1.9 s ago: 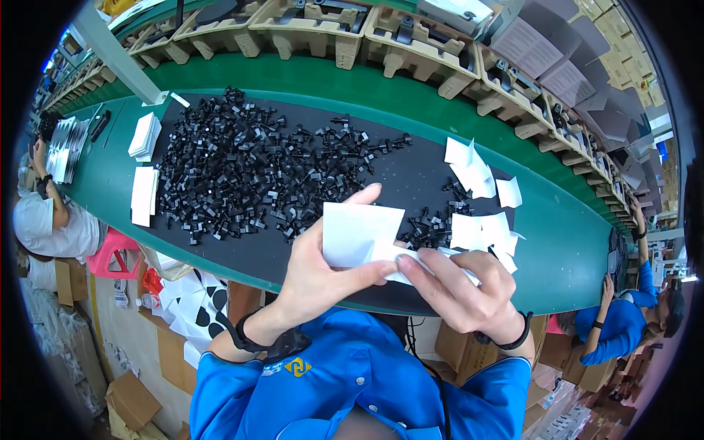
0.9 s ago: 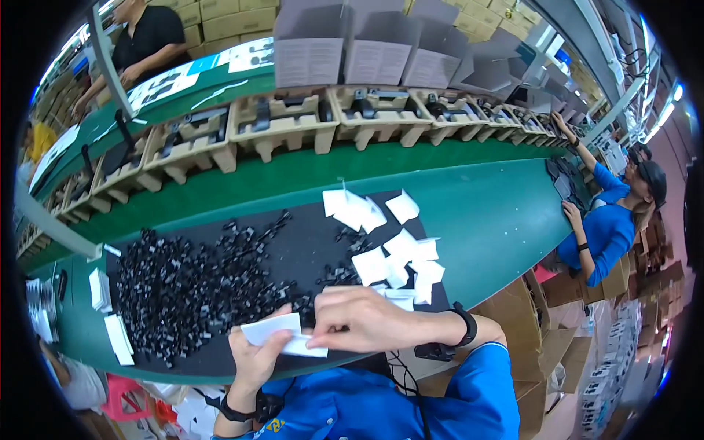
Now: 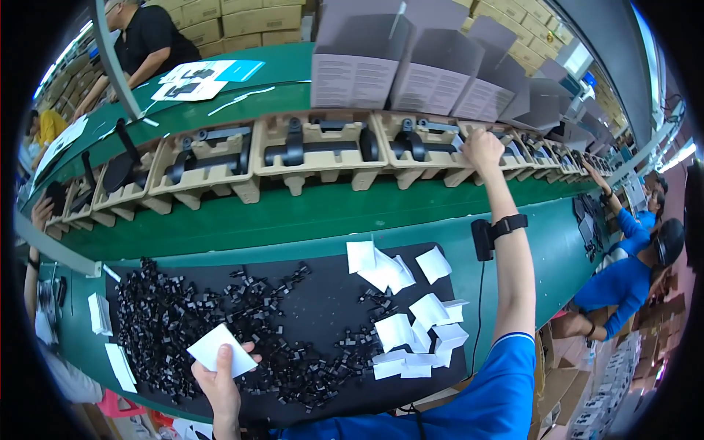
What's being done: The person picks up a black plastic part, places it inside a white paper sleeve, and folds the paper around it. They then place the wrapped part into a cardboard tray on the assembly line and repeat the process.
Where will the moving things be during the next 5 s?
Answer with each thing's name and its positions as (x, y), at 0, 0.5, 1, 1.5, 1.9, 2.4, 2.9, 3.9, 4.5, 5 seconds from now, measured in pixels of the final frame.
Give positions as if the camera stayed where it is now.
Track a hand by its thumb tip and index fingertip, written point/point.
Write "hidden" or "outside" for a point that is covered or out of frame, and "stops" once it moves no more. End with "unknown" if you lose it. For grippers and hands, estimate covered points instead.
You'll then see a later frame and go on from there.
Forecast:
white paper sleeve: (459, 142) (462, 146) (456, 143) (457, 145) (453, 145) (453, 147) (452, 148) (474, 140) (451, 153) (451, 142)
white paper sleeve stack: (221, 352) (209, 371) (216, 369) (206, 354) (192, 350) (185, 345) (172, 346) (143, 328) stops
left hand: (219, 343)/(225, 336) (211, 364)/(219, 349) (219, 364)/(229, 355) (207, 347)/(216, 342) (193, 343)/(201, 339) (186, 338)/(193, 335) (177, 341)/(181, 330) (149, 324)/(152, 315) stops
right hand: (462, 144)/(471, 143) (483, 150)/(486, 149) (472, 145)/(476, 143) (466, 141)/(470, 142) (462, 149)/(469, 142) (458, 147)/(463, 145) (457, 151)/(462, 144) (474, 146)/(478, 144) (457, 139)/(457, 144) (459, 146)/(459, 137)

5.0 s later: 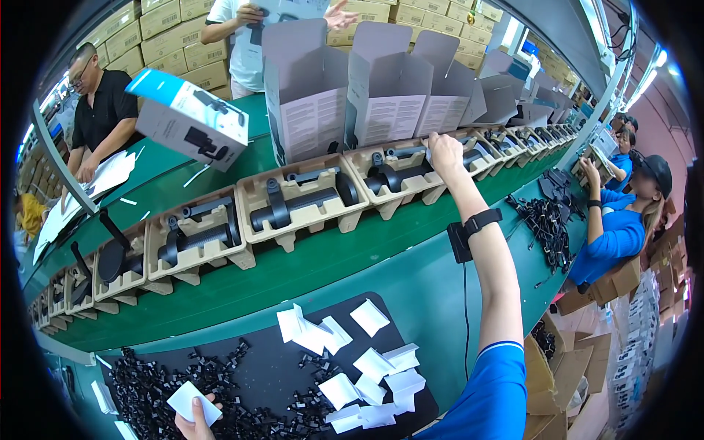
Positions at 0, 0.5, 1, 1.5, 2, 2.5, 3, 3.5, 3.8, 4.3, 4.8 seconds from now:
white paper sleeve stack: (194, 405) (192, 406) (188, 401) (189, 396) (178, 412) (216, 424) outside outside outside (186, 439) outside
small black plastic part: hidden hidden hidden hidden hidden hidden hidden hidden hidden (215, 350) outside
left hand: (197, 398)/(195, 388) (194, 400)/(194, 392) (193, 396)/(192, 387) (188, 388)/(190, 386) (178, 408)/(180, 396) (223, 427)/(230, 409) outside outside outside outside/(193, 431) outside/(194, 432)
right hand: (436, 152)/(434, 144) (431, 154)/(431, 152) (435, 159)/(436, 155) (432, 159)/(433, 156) (473, 152)/(474, 150) outside/(209, 413) outside outside outside (222, 357)/(216, 345) outside

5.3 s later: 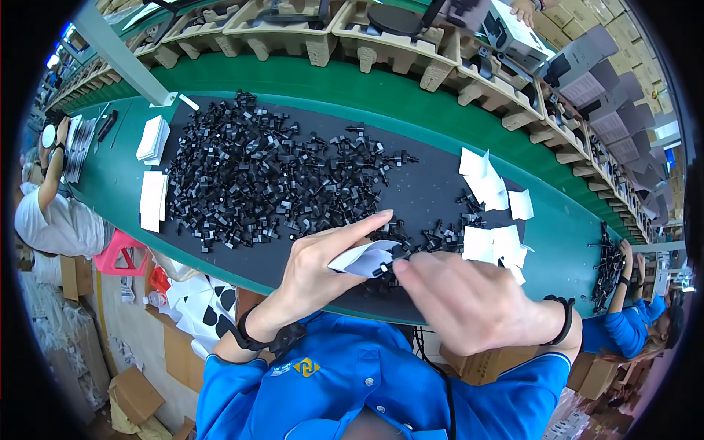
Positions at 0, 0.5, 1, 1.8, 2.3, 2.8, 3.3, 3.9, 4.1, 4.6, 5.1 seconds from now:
white paper sleeve stack: (357, 254) (359, 255) (341, 230) (378, 222) (368, 241) (312, 175) (298, 181) (306, 178) (285, 179) (264, 183) (248, 193)
white paper sleeve: (366, 262) (372, 265) (384, 246) (412, 256) (401, 263) (502, 203) (583, 149) hidden hidden hidden hidden
folded white paper packet: (520, 205) (520, 205) (520, 205) (520, 205) (520, 205) (520, 205) (520, 205) (520, 205) (520, 205) (520, 205) (482, 193)
left hand: (373, 266)/(389, 213) (381, 272)/(378, 198) (386, 264)/(336, 163) (397, 243)/(388, 187) (401, 270)/(386, 186) (334, 174)/(333, 163) (306, 164)/(301, 167) (312, 164)/(311, 166) (294, 167)/(296, 169) (267, 169)/(272, 170) (251, 179)/(259, 170)
right hand: (436, 286)/(411, 268) (415, 296)/(401, 271) (410, 276)/(404, 248) (446, 259)/(428, 245) (424, 276)/(422, 259) (531, 216)/(535, 217) (582, 145)/(587, 150) (535, 107)/(543, 101) (532, 110)/(540, 100) (544, 109)/(551, 101) (482, 192)/(490, 197)

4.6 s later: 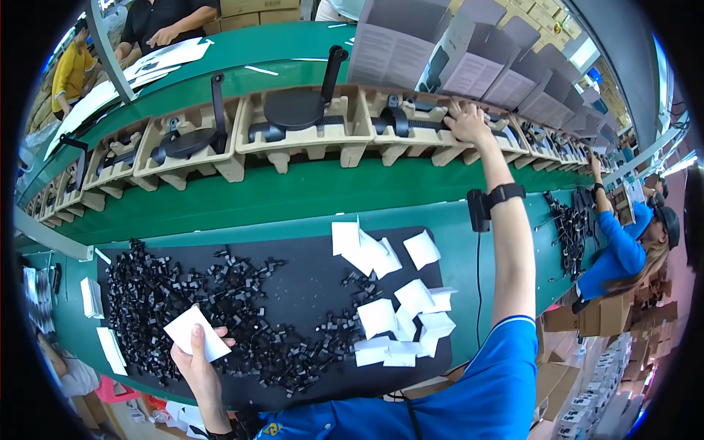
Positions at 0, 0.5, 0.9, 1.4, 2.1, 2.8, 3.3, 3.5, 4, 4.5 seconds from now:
white paper sleeve stack: (197, 334) (188, 349) (176, 353) (168, 340) (172, 346) (151, 343) (155, 353) (153, 349) (144, 350) (145, 350)
folded white paper packet: (421, 250) (408, 255) (408, 228) (449, 119) hidden hidden hidden hidden hidden hidden
black round base with arm: (295, 108) (295, 108) (295, 108) (295, 108) (301, 104) (352, 107) hidden hidden hidden hidden
black round base with arm: (189, 142) (189, 142) (189, 142) (189, 142) (189, 142) (189, 142) (205, 142) (205, 145) (211, 135) (233, 135)
left hand: (192, 325)/(200, 317) (184, 340)/(189, 323) (173, 342)/(179, 327) (163, 328)/(168, 316) (165, 335)/(174, 323) (148, 334)/(156, 324) (151, 344)/(160, 330) (151, 344)/(162, 333) (141, 343)/(152, 336) (139, 342)/(150, 335)
right hand: (451, 121)/(455, 108) (408, 249)/(420, 249) (415, 219)/(420, 217) (453, 118)/(462, 114) (331, 104)/(346, 109) (369, 111)/(376, 100) (231, 126)/(264, 119) (227, 133)/(257, 125) (225, 141)/(224, 128) (285, 116)/(273, 116)

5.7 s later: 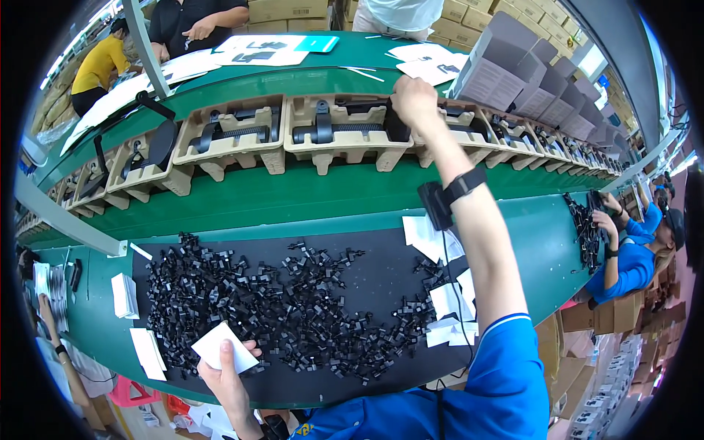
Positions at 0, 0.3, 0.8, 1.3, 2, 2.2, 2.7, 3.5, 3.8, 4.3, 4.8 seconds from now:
white paper sleeve stack: (224, 349) (229, 345) (230, 358) (245, 352) (264, 338) (267, 343) (366, 334) (376, 384) (333, 375) (348, 364) (374, 377)
folded white paper packet: (452, 247) (451, 247) (450, 247) (480, 213) (487, 127) hidden hidden hidden hidden hidden hidden
black round base with arm: (396, 121) (395, 130) (421, 130) (421, 130) (421, 130) (421, 130) (421, 130) hidden hidden hidden hidden
small black plastic part: hidden hidden hidden hidden hidden hidden hidden hidden hidden (389, 332) (379, 380)
left hand: (220, 338)/(225, 331) (226, 332)/(231, 327) (227, 349)/(235, 343) (242, 340)/(247, 334) (264, 325)/(266, 321) (268, 331)/(275, 321) (373, 343)/(382, 319) (381, 388)/(379, 375) (348, 369)/(343, 359) (364, 369)/(361, 357) (382, 380)/(382, 363)
right hand: (397, 91)/(402, 95) (393, 130)/(399, 123) (449, 230)/(454, 231) (481, 208)/(478, 213) (486, 130)/(491, 124) (492, 128)/(494, 121) (380, 352)/(365, 321) (403, 383)/(401, 379) (378, 314)/(378, 302) (394, 332)/(390, 324) (414, 379)/(389, 375)

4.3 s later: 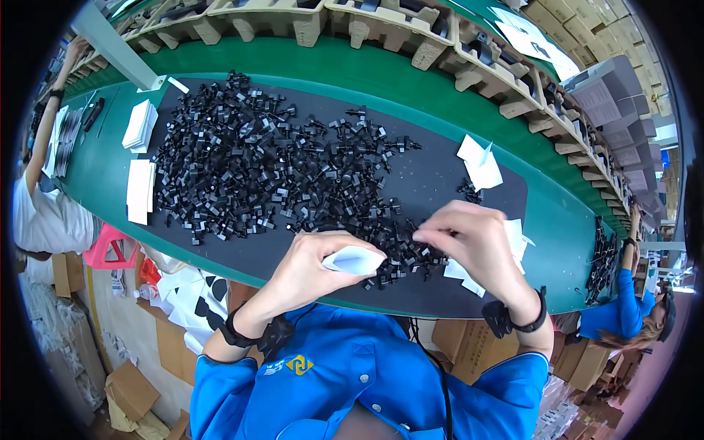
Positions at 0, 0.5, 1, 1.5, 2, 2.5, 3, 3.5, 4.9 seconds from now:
white paper sleeve stack: (354, 261) (380, 285) (384, 286) (397, 302) (404, 270) (433, 287) (422, 282) (412, 277) hidden
small black plastic part: (418, 241) (388, 289) (392, 284) (396, 278) (400, 272) hidden hidden hidden hidden
left hand: (369, 274)/(374, 257) (382, 296)/(392, 276) (390, 301)/(411, 276) (397, 305)/(428, 273) (386, 290)/(398, 256) (405, 278)/(426, 268) (406, 285)/(430, 265) (411, 280)/(421, 264) (160, 192)/(117, 172)
right hand: (424, 243)/(424, 231) (426, 306)/(404, 287) (430, 309)/(404, 286) (435, 316)/(422, 297) (430, 306)/(436, 271) (443, 294)/(444, 274) (467, 292)/(447, 280) (444, 285)/(449, 268) (571, 121)/(572, 118)

